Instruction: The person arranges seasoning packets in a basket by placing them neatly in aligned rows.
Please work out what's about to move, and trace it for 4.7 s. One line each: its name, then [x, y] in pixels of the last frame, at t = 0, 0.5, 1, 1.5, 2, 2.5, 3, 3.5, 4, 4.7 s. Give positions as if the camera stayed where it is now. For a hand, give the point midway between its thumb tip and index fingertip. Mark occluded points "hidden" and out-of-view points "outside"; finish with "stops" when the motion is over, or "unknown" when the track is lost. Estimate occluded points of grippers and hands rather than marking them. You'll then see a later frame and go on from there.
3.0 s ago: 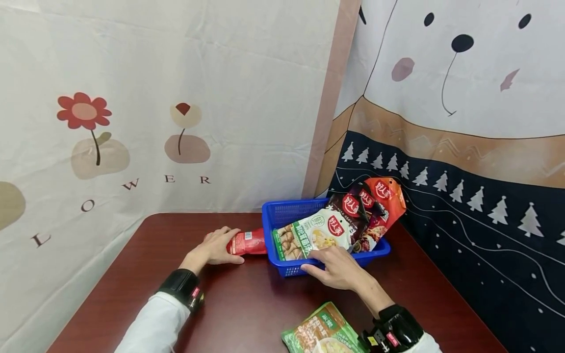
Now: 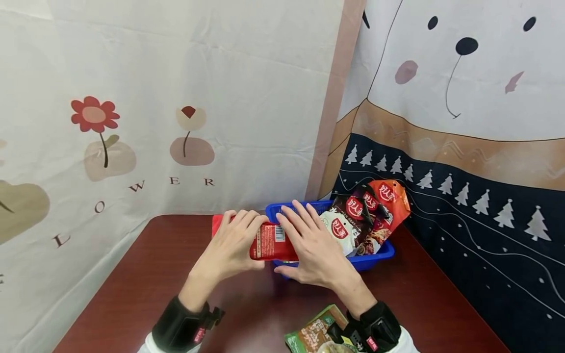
long red seasoning packet: [261, 241] [264, 243] [267, 241] [279, 215] [297, 198] [302, 202] [295, 208] [303, 208] [306, 212] [310, 214]
left hand: [267, 243] [271, 244] [274, 241] [265, 217] [262, 214] [292, 237] [296, 240] [286, 236] stops
right hand: [277, 244] [277, 245] [280, 243] [295, 224] [302, 213] [298, 212] [290, 223] [306, 213] [321, 204] [327, 202]

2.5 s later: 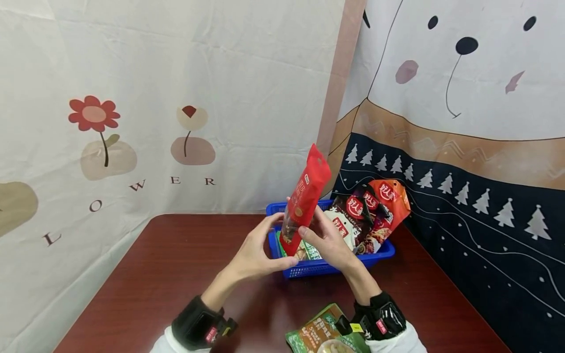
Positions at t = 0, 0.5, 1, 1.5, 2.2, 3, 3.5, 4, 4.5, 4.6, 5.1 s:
long red seasoning packet: [303, 201] [296, 207] [303, 208] [306, 212] [310, 214] [338, 202] [317, 206] [305, 214] [305, 217] [306, 218] [305, 226]
left hand: [293, 236] [296, 239] [287, 235] [286, 236] [289, 235] [309, 265] stops
right hand: [299, 212] [291, 223] [307, 213] [322, 203] [328, 201] [359, 194] [333, 196] [317, 202] [320, 211] [321, 213] [327, 220]

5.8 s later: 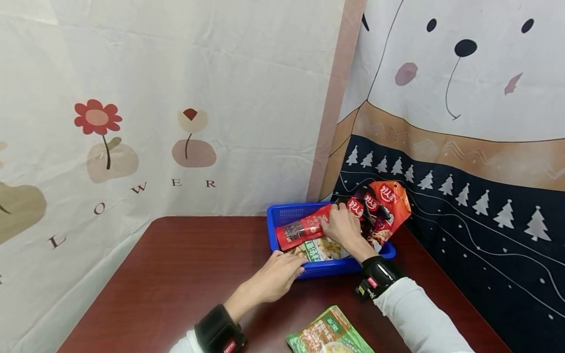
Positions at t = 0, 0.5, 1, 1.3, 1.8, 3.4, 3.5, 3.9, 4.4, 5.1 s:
green and brown soup seasoning packet: [331, 341] [331, 341] [331, 341] [331, 341] [331, 341] [334, 343] [332, 342] [325, 338] [313, 307] [297, 245]
left hand: [308, 268] [307, 267] [307, 267] [307, 267] [314, 285] [324, 344] unknown
right hand: [329, 214] [318, 228] [324, 261] [324, 267] [324, 267] [323, 267] [323, 267] [323, 267] [324, 268] [323, 257]

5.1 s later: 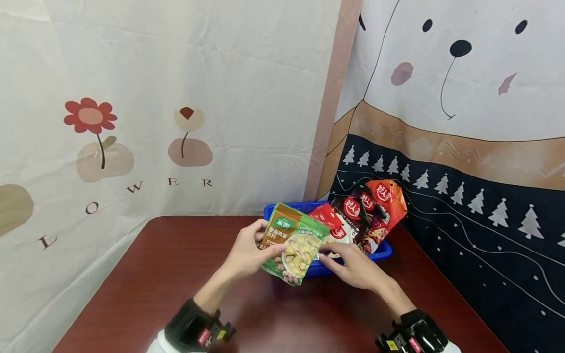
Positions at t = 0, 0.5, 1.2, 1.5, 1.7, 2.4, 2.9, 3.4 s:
green and brown soup seasoning packet: [294, 244] [290, 239] [294, 242] [295, 243] [300, 237] [335, 214] [313, 229] [307, 241]
left hand: [284, 241] [282, 237] [284, 242] [287, 243] [290, 244] [302, 266] stops
right hand: [320, 256] [315, 220] [305, 233] [306, 234] [316, 229] [355, 200] [330, 218] [318, 233]

